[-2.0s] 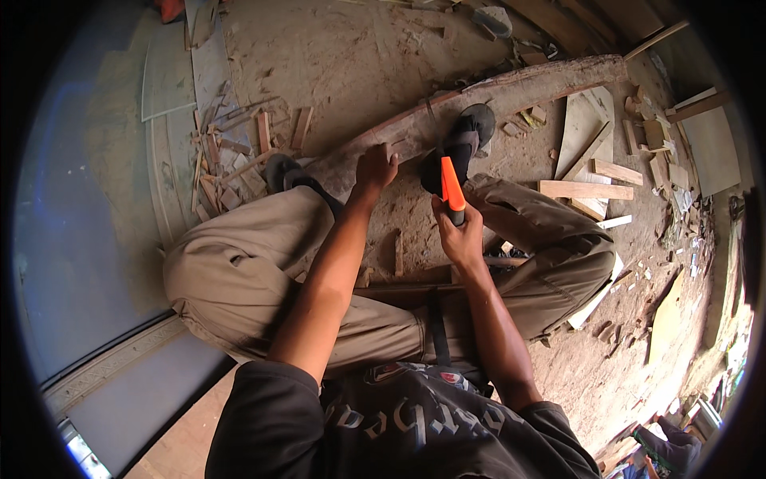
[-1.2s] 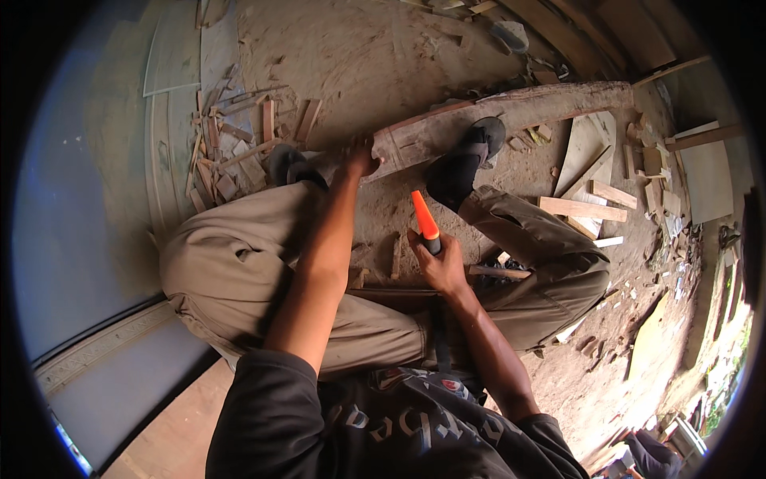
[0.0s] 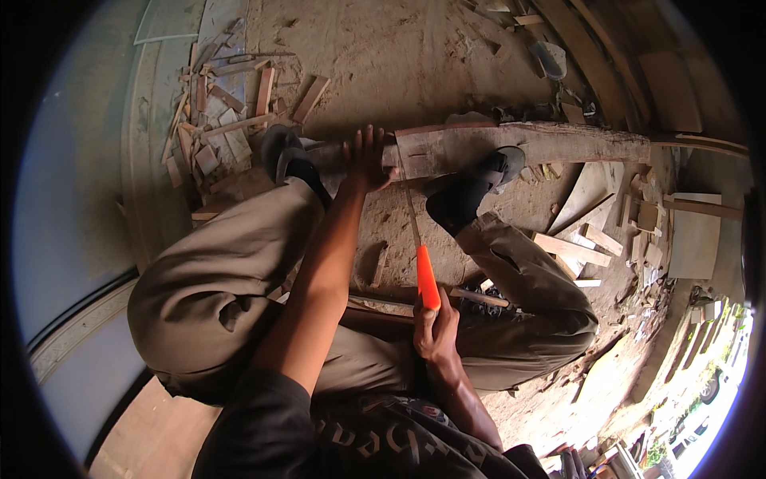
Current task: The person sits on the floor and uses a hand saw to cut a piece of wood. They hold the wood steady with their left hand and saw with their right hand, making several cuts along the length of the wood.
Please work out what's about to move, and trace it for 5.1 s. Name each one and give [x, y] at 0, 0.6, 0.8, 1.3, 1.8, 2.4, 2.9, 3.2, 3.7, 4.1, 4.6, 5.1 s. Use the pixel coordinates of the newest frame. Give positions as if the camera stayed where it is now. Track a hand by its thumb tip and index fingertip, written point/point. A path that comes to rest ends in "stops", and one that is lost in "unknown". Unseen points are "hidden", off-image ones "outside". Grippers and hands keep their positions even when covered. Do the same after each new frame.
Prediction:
hand saw with orange handle: [421, 247] [414, 252] [407, 190] [414, 208] [397, 194] [423, 251] [404, 187] [410, 243] [419, 225] [396, 247] [416, 245] [427, 282]
left hand: [394, 170]/[376, 130] [378, 174]/[375, 132] [379, 179]/[375, 131] [378, 179]/[375, 133] [376, 185]/[375, 134] [382, 184]/[377, 132] [381, 185]/[374, 133] [383, 165]/[369, 123] [375, 146]/[367, 126] [370, 147]/[362, 127] [378, 155]/[369, 138] [379, 147]/[367, 126]
right hand: [422, 300]/[420, 293] [402, 292]/[408, 285] [396, 245]/[399, 241] [406, 257]/[410, 266] [382, 234]/[393, 243] [417, 289]/[422, 300] [397, 229]/[404, 236] [403, 291]/[409, 292] [405, 264]/[422, 263] [401, 286]/[416, 284] [413, 278]/[425, 278] [416, 315]/[429, 314]

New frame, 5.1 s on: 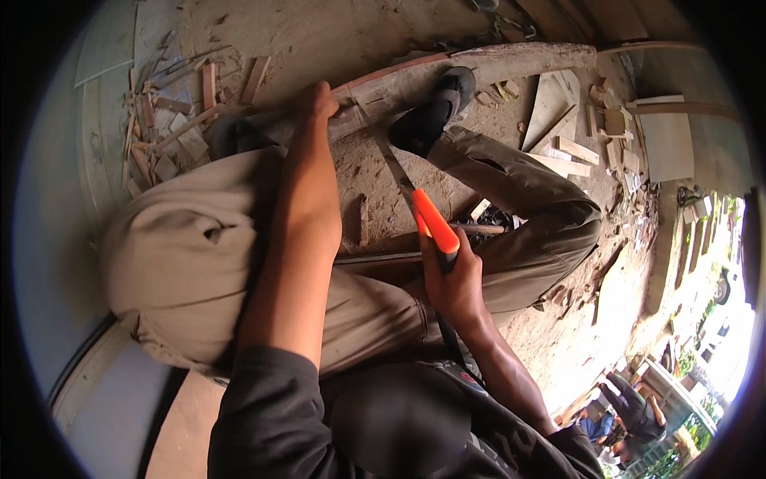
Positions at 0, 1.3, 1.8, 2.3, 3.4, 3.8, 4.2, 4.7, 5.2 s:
hand saw with orange handle: [416, 195] [409, 168] [425, 130] [435, 127] [436, 121] [427, 123] [426, 122] [427, 122] [424, 130]
left hand: [333, 105]/[316, 89] [332, 84]/[313, 76] [321, 91]/[306, 83] [339, 88]/[309, 81] [335, 83]/[303, 66] [329, 92]/[303, 84] [332, 93]/[302, 86] [331, 93]/[302, 85] [325, 105]/[302, 95]
right hand: [415, 233]/[428, 231] [419, 215]/[433, 210] [487, 151]/[478, 156] [486, 143]/[486, 152] [487, 135]/[490, 147] [478, 136]/[479, 149] [473, 134]/[477, 148] [473, 133]/[476, 148] [484, 142]/[482, 153]

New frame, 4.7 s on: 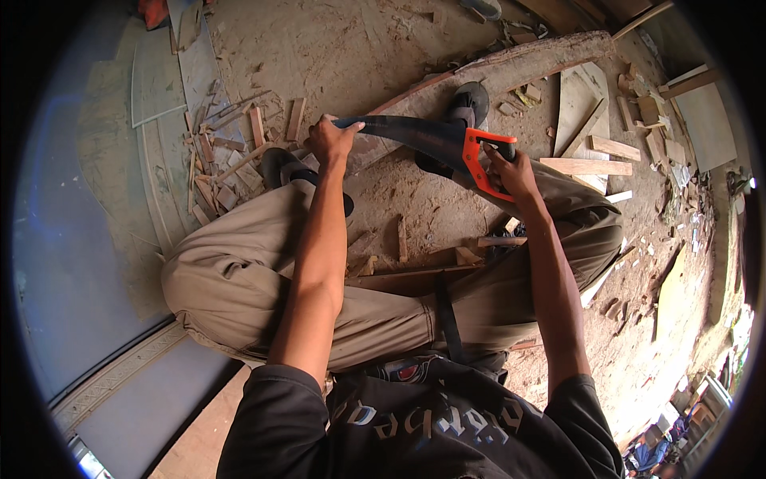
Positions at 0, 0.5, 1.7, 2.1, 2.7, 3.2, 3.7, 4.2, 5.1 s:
hand saw with orange handle: [445, 143] [442, 151] [435, 154] [435, 157] [405, 169] [397, 171] [402, 174] [402, 189] [407, 204]
left hand: [360, 126]/[335, 122] [356, 138]/[337, 130] [366, 128]/[343, 128] [363, 132]/[340, 127] [360, 150]/[339, 130] [357, 150]/[338, 131] [358, 151]/[338, 131] [363, 150]/[337, 132] [358, 154]/[332, 132]
right hand: [486, 148]/[494, 162] [491, 154]/[493, 165] [459, 183]/[470, 180] [465, 189]/[471, 186] [415, 209]/[432, 210] [406, 214]/[423, 212] [408, 219]/[424, 216] [407, 223]/[428, 240] [408, 238]/[423, 249]

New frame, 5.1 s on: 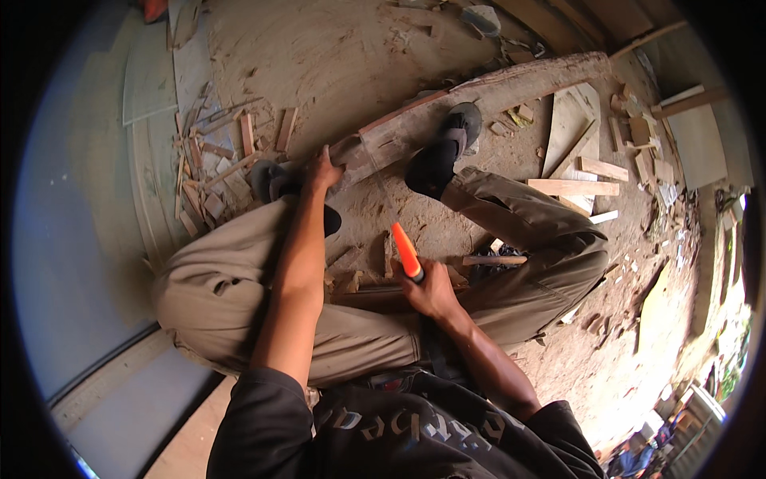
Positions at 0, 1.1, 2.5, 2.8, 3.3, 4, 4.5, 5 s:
hand saw with orange handle: [396, 226] [381, 194] [391, 182] [386, 188] [384, 181] [399, 211] [398, 219] [393, 207]
left hand: [348, 167]/[323, 143] [361, 119]/[342, 125] [324, 182]/[319, 167] [333, 164]/[334, 145] [317, 161]/[318, 144] [311, 178]/[312, 168] [318, 181]/[318, 170] [323, 179]/[322, 169]
right hand: [396, 260]/[410, 270] [387, 242]/[396, 245] [396, 224]/[408, 232] [394, 230]/[407, 239] [389, 223]/[400, 231] [398, 242]/[409, 253] [401, 251]/[410, 255] [394, 248]/[409, 232]

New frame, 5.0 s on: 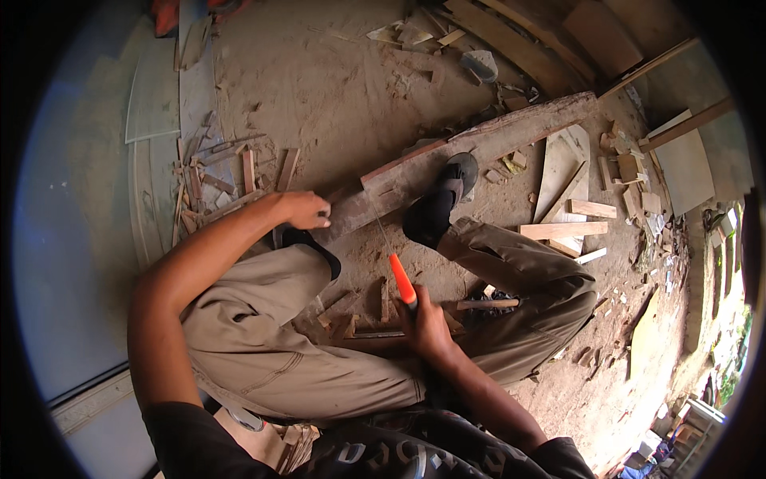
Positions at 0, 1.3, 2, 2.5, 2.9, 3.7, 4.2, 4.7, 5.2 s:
hand saw with orange handle: [394, 256] [374, 207] [400, 269] [403, 278] [369, 278] [394, 268] [395, 259] [402, 261] [405, 259]
left hand: [325, 225]/[324, 214] [343, 193]/[329, 190] [327, 201]/[322, 192] [349, 205]/[345, 193] [346, 192]/[342, 177] [331, 218]/[327, 205] [326, 212]/[321, 200] [331, 216]/[326, 203] [328, 219]/[324, 206]
right hand: [395, 296]/[409, 281] [383, 252]/[392, 244] [405, 307]/[414, 298] [406, 317]/[412, 308] [370, 329]/[378, 316] [396, 319]/[404, 314] [402, 303]/[410, 305] [408, 311]/[412, 306] [409, 304]/[419, 303]

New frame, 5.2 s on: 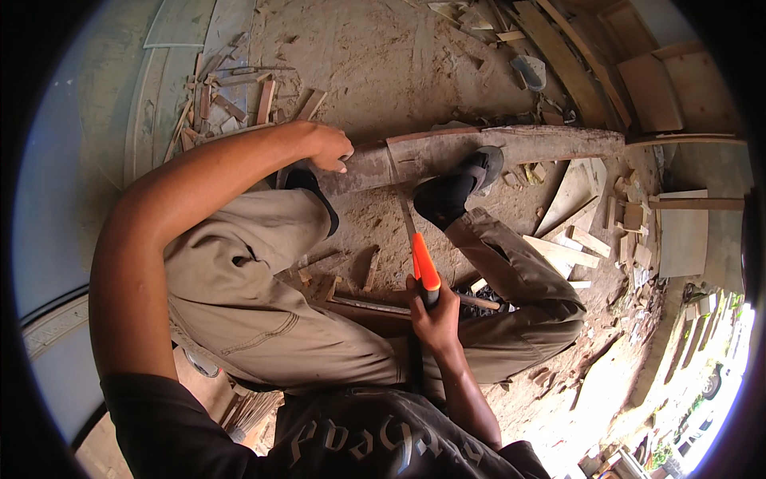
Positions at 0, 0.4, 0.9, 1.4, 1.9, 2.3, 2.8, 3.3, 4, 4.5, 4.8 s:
hand saw with orange handle: [416, 237] [416, 233] [408, 223] [409, 240] [400, 240] [402, 200] [404, 231] [408, 244] [400, 172] [399, 176] [401, 180]
left hand: [341, 173]/[339, 159] [341, 174]/[339, 161] [352, 164]/[351, 152] [338, 172]/[336, 161] [345, 176]/[343, 163] [441, 131]/[441, 105] [482, 165]/[467, 133] [418, 189]/[409, 159] [364, 169]/[355, 135] [362, 169]/[355, 140] [339, 179]/[336, 158]
right hand: [409, 285]/[419, 285] [406, 276]/[412, 294] [403, 271]/[411, 283] [403, 283]/[407, 287] [391, 283]/[395, 286] [396, 241]/[401, 252] [403, 268]/[409, 278] [399, 277]/[407, 288] [397, 218]/[402, 232] stops

